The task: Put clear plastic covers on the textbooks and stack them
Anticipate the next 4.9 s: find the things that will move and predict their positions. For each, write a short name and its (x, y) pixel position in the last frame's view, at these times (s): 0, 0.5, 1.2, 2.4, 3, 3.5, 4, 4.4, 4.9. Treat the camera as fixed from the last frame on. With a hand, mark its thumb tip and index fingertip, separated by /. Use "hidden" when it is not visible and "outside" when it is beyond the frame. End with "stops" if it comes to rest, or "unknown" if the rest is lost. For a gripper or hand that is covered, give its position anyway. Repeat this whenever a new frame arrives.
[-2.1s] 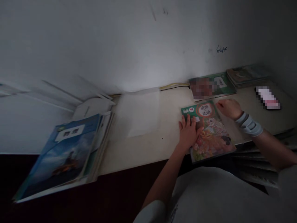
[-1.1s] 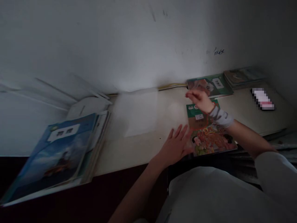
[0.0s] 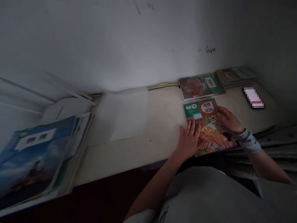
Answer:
green illustrated textbook: (209, 126) (210, 126) (209, 128) (198, 130) (195, 131) (196, 129) (196, 129) (195, 129) (191, 132)
clear plastic book cover: (169, 136) (170, 137) (170, 134) (161, 137) (156, 138) (156, 138) (155, 138) (154, 139) (150, 142)
left hand: (206, 142)/(199, 126) (206, 140)/(200, 126) (187, 125)/(186, 127) (169, 132)/(172, 125) (168, 135)/(170, 128) (166, 141)/(171, 132) (165, 147)/(172, 136) (167, 147)/(172, 138) (162, 152)/(167, 144)
right hand: (217, 114)/(214, 107) (223, 112)/(218, 103) (192, 134)/(186, 115) (173, 125)/(172, 117) (177, 141)/(172, 130) (186, 151)/(181, 148) (183, 152)/(179, 146) (178, 153)/(175, 147) (171, 165)/(164, 155)

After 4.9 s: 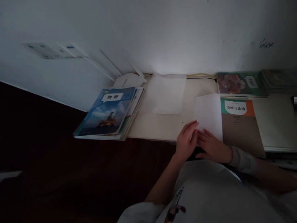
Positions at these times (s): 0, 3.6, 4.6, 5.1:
clear plastic book cover: (186, 121) hidden (179, 115) (210, 115)
right hand: (197, 147)/(192, 136) (202, 131)/(213, 115) (200, 139)/(198, 125) (230, 101)/(218, 103)

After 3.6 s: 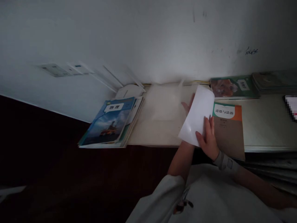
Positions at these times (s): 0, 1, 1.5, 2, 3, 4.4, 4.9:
green illustrated textbook: (217, 126) (213, 126) (221, 127) (220, 128) (224, 128) (216, 131) (215, 131)
clear plastic book cover: hidden (175, 121) (204, 119) (200, 123) (228, 122) (193, 127) (188, 128)
right hand: (197, 135)/(206, 119) (194, 143)/(190, 129) (222, 105)/(211, 107) (209, 97)/(209, 98) (247, 82)/(239, 80) (203, 98)/(207, 101) (202, 96)/(206, 99)

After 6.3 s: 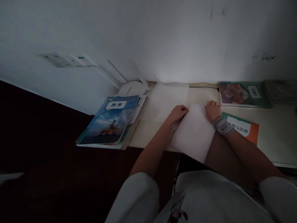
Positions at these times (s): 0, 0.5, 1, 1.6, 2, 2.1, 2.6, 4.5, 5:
green illustrated textbook: (217, 141) (213, 138) (215, 138) (213, 134) (214, 134) (213, 133) (211, 135) (222, 140) (224, 139)
clear plastic book cover: (183, 127) (179, 126) (176, 124) (177, 125) (180, 123) (179, 121) (178, 129) (225, 138) (216, 130)
left hand: (188, 111)/(187, 113) (183, 120)/(181, 122) (164, 126)/(158, 119) (173, 141)/(171, 136) (176, 128)/(177, 128) (167, 135)/(165, 131) (183, 151)/(182, 149) (225, 108)/(224, 109) (224, 106)/(223, 108)
right hand: (206, 106)/(208, 105) (208, 103)/(210, 103) (205, 108)/(206, 104) (198, 154)/(196, 134) (198, 169)/(194, 148) (197, 165)/(193, 147) (204, 162)/(196, 155) (241, 115)/(238, 115) (227, 108)/(228, 108)

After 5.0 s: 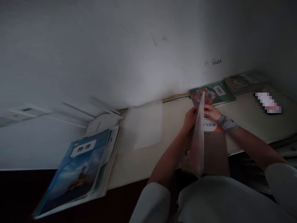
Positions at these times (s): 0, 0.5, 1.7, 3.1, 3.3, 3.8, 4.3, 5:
green illustrated textbook: (207, 141) hidden (216, 149) (215, 150) (216, 148) (220, 146) (219, 148) (222, 147)
clear plastic book cover: (199, 135) hidden (217, 150) (218, 150) (219, 148) (223, 146) stops
right hand: (199, 112)/(201, 112) (223, 104)/(222, 103) (215, 118)/(219, 118) (217, 122)/(226, 126) (218, 119)/(225, 125) (222, 119)/(228, 125) (225, 111)/(223, 121) (223, 123)/(221, 115)

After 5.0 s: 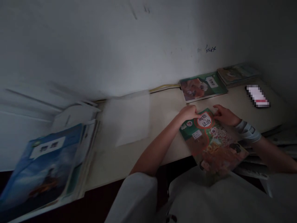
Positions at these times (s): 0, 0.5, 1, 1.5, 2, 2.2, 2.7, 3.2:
green illustrated textbook: (212, 141) (195, 137) (191, 132) (194, 131) (194, 130) (192, 132) (190, 130) (187, 126)
clear plastic book cover: (214, 141) (197, 137) (191, 130) (195, 129) (194, 128) (193, 130) (192, 126) (187, 124)
left hand: (201, 116)/(195, 116) (179, 116)/(173, 118) (178, 126)/(173, 114) (174, 124)/(170, 115) (160, 129)/(158, 130) (166, 127)/(164, 128) (158, 122)/(160, 120) (128, 112)/(143, 109)
right hand: (214, 117)/(213, 109) (217, 130)/(218, 128) (191, 123)/(188, 110) (202, 125)/(202, 111) (211, 112)/(210, 114) (210, 114)/(209, 115) (209, 105)/(213, 108) (216, 93)/(213, 96)

